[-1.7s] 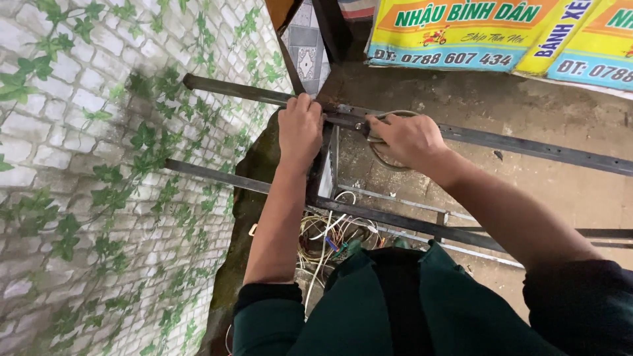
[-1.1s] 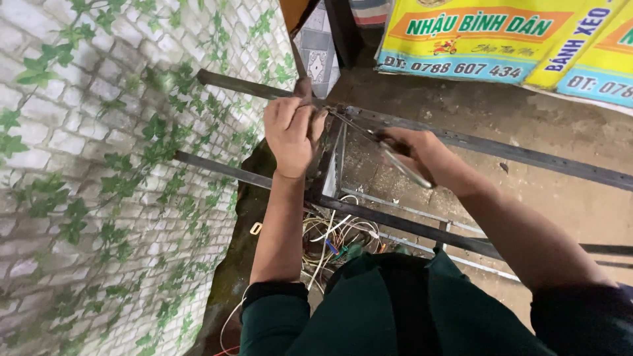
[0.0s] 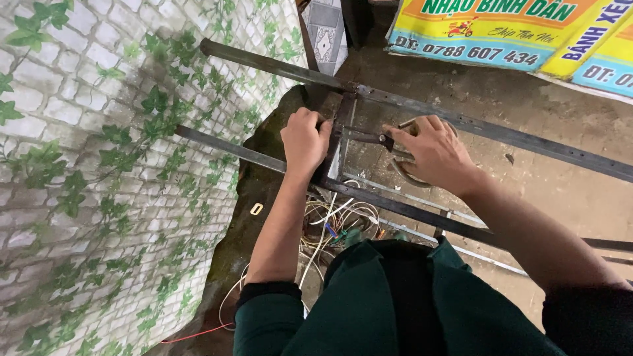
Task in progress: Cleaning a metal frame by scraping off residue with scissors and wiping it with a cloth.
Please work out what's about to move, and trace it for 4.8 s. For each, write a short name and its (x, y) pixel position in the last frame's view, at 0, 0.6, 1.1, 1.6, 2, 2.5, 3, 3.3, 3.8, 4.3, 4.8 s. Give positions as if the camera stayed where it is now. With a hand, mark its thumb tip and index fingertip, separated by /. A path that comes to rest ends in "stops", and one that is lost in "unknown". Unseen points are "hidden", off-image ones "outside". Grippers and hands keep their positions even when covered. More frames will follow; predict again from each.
large metal scissors: (389, 141) (380, 98) (377, 105) (387, 183) (411, 141) (382, 136) (382, 130) (376, 170) (415, 206) (475, 213) (591, 221)
small brown abrasive cloth: hidden hidden (317, 115) (286, 97) (280, 108) (253, 116) (263, 117) (265, 117) (357, 118) (462, 140) (536, 222)
left hand: (327, 124)/(322, 130) (326, 124)/(324, 127) (327, 123)/(322, 129) (296, 106)/(300, 110) (281, 116)/(282, 104) (273, 121)/(261, 113) (289, 127)/(272, 119) (287, 126)/(275, 120) (345, 163)/(351, 122) (465, 135)/(454, 135) (563, 215)/(553, 219)
right hand: (401, 167)/(394, 134) (396, 111)/(369, 96) (390, 114)/(374, 105) (402, 192)/(388, 178) (419, 184)/(406, 152) (399, 160)/(379, 124) (392, 148)/(383, 131) (380, 182)/(380, 180) (464, 258)/(420, 240) (503, 229)/(469, 199) (542, 237)/(566, 198)

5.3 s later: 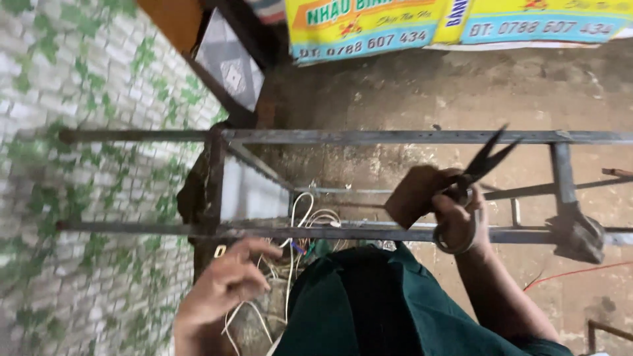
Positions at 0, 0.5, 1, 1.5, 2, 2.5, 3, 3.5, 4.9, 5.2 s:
large metal scissors: (465, 184) (365, 209) (297, 247) (286, 213) (274, 183) (252, 175) (252, 173) (276, 182) (245, 152) (243, 155)
small brown abrasive cloth: (415, 195) (324, 237) (251, 268) (131, 189) (143, 186) stops
left hand: (264, 285)/(272, 283) (272, 297)/(268, 247) (243, 282)/(225, 258) (137, 201)/(136, 196) (156, 194)/(156, 191) stops
right hand: (435, 200)/(426, 192) (343, 238)/(336, 215) (280, 271)/(274, 230) (281, 255)/(274, 196) (289, 204)/(274, 177) (269, 188)/(253, 169) (265, 182)/(255, 165) (287, 191)/(274, 178) (259, 157)/(250, 149) (260, 161)/(250, 151)

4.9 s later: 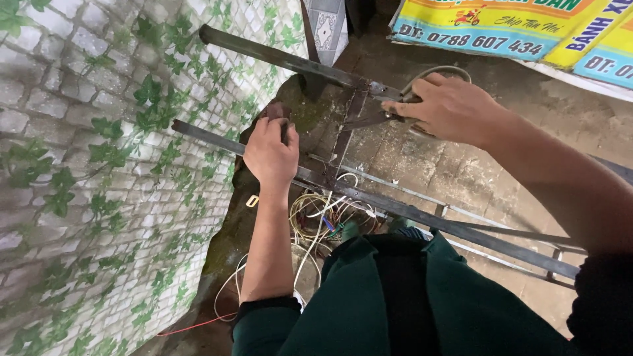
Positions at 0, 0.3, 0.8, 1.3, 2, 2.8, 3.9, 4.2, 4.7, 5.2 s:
large metal scissors: (396, 113) (394, 115) (396, 149) (428, 156) (387, 147) (389, 182) (388, 157) (387, 161) (398, 152) (389, 160)
right hand: (412, 124)/(400, 111) (413, 128)/(402, 114) (408, 160)/(393, 145) (394, 184)/(386, 174) (402, 181)/(393, 143) (403, 186)/(390, 172) (399, 169)/(390, 143) (401, 171)/(390, 149) (399, 172)/(396, 156) (403, 180)/(391, 148)

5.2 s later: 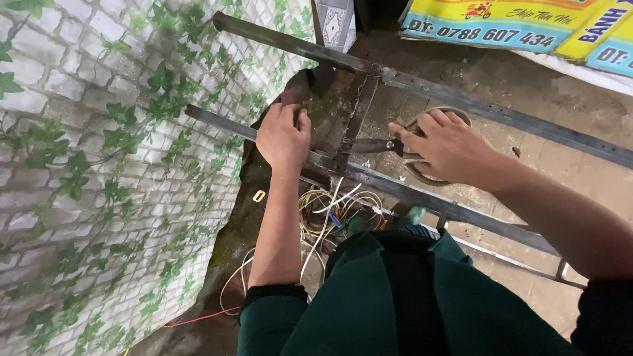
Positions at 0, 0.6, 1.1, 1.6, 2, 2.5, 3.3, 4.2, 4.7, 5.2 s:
large metal scissors: (400, 146) (395, 147) (392, 171) (362, 221) (409, 156) (391, 164) (383, 181) (418, 118) (525, 118) (604, 217)
small brown abrasive cloth: (291, 99) (290, 99) (288, 99) (289, 100) (291, 100) (291, 100) (290, 98) (295, 101) (293, 98) (347, 43)
left hand: (302, 110)/(298, 109) (300, 110)/(297, 109) (300, 109)/(297, 110) (299, 111)/(297, 111) (299, 111)/(297, 111) (301, 110)/(298, 111) (302, 110)/(298, 110) (302, 112)/(297, 112) (297, 114)/(293, 105) (351, 61)/(361, 59)
right hand: (413, 166)/(402, 134) (411, 157)/(401, 137) (393, 173)/(408, 190) (377, 202)/(365, 209) (412, 188)/(400, 140) (396, 210)/(392, 157) (394, 191)/(386, 184) (417, 135)/(418, 106) (514, 141)/(536, 101) (605, 226)/(626, 214)

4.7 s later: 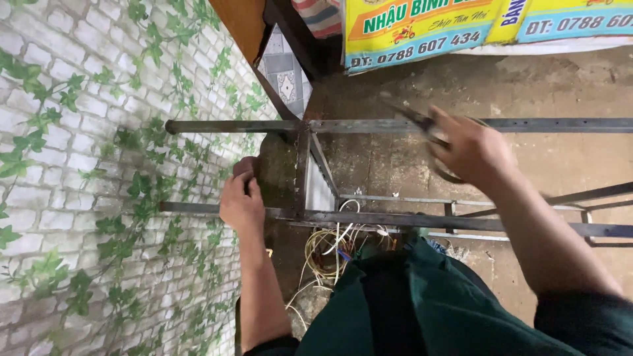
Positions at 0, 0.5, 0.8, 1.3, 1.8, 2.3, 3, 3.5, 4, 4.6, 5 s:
large metal scissors: (428, 127) (541, 184) (541, 183) (536, 183) (533, 180) (532, 183) (543, 182) (539, 185) (567, 202) outside outside
small brown abrasive cloth: (246, 168) (270, 114) (291, 112) (269, 111) (303, 122) (338, 115) (385, 110) (362, 112) (465, 108) (518, 112) (526, 112)
left hand: (253, 180)/(248, 174) (279, 126)/(286, 122) (298, 126)/(308, 116) (279, 127)/(292, 120) (301, 139)/(315, 132) (337, 137)/(348, 128) (381, 142)/(395, 129) (369, 133)/(374, 122) (460, 137)/(471, 124) (533, 141)/(533, 116) (548, 136)/(546, 115)
right hand: (427, 147)/(431, 111) (546, 192)/(555, 176) (544, 193)/(556, 176) (544, 195)/(550, 178) (533, 190)/(538, 180) (521, 200)/(547, 173) (528, 195)/(554, 170) (527, 201)/(553, 174) (552, 219)/(581, 187) outside outside

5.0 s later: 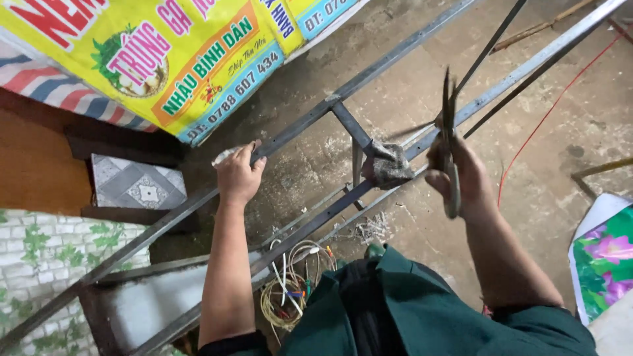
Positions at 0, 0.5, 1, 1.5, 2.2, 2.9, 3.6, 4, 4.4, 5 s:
large metal scissors: (448, 138) (395, 103) (384, 86) (373, 82) (375, 75) (371, 76) (380, 72) (370, 83) (372, 85) (391, 80)
small brown abrasive cloth: (233, 153) (234, 158) (255, 142) (252, 148) stops
left hand: (263, 158)/(253, 143) (265, 157)/(256, 149) (256, 144)/(259, 139) (249, 153)/(251, 151) stops
right hand: (420, 176)/(439, 127) (400, 125)/(394, 95) (395, 101)/(382, 79) (383, 97)/(370, 76) (395, 103)/(372, 70) (382, 80)/(360, 69) (395, 98)/(382, 64) (386, 97)/(370, 78) (386, 90)/(372, 80) (406, 109)/(381, 65)

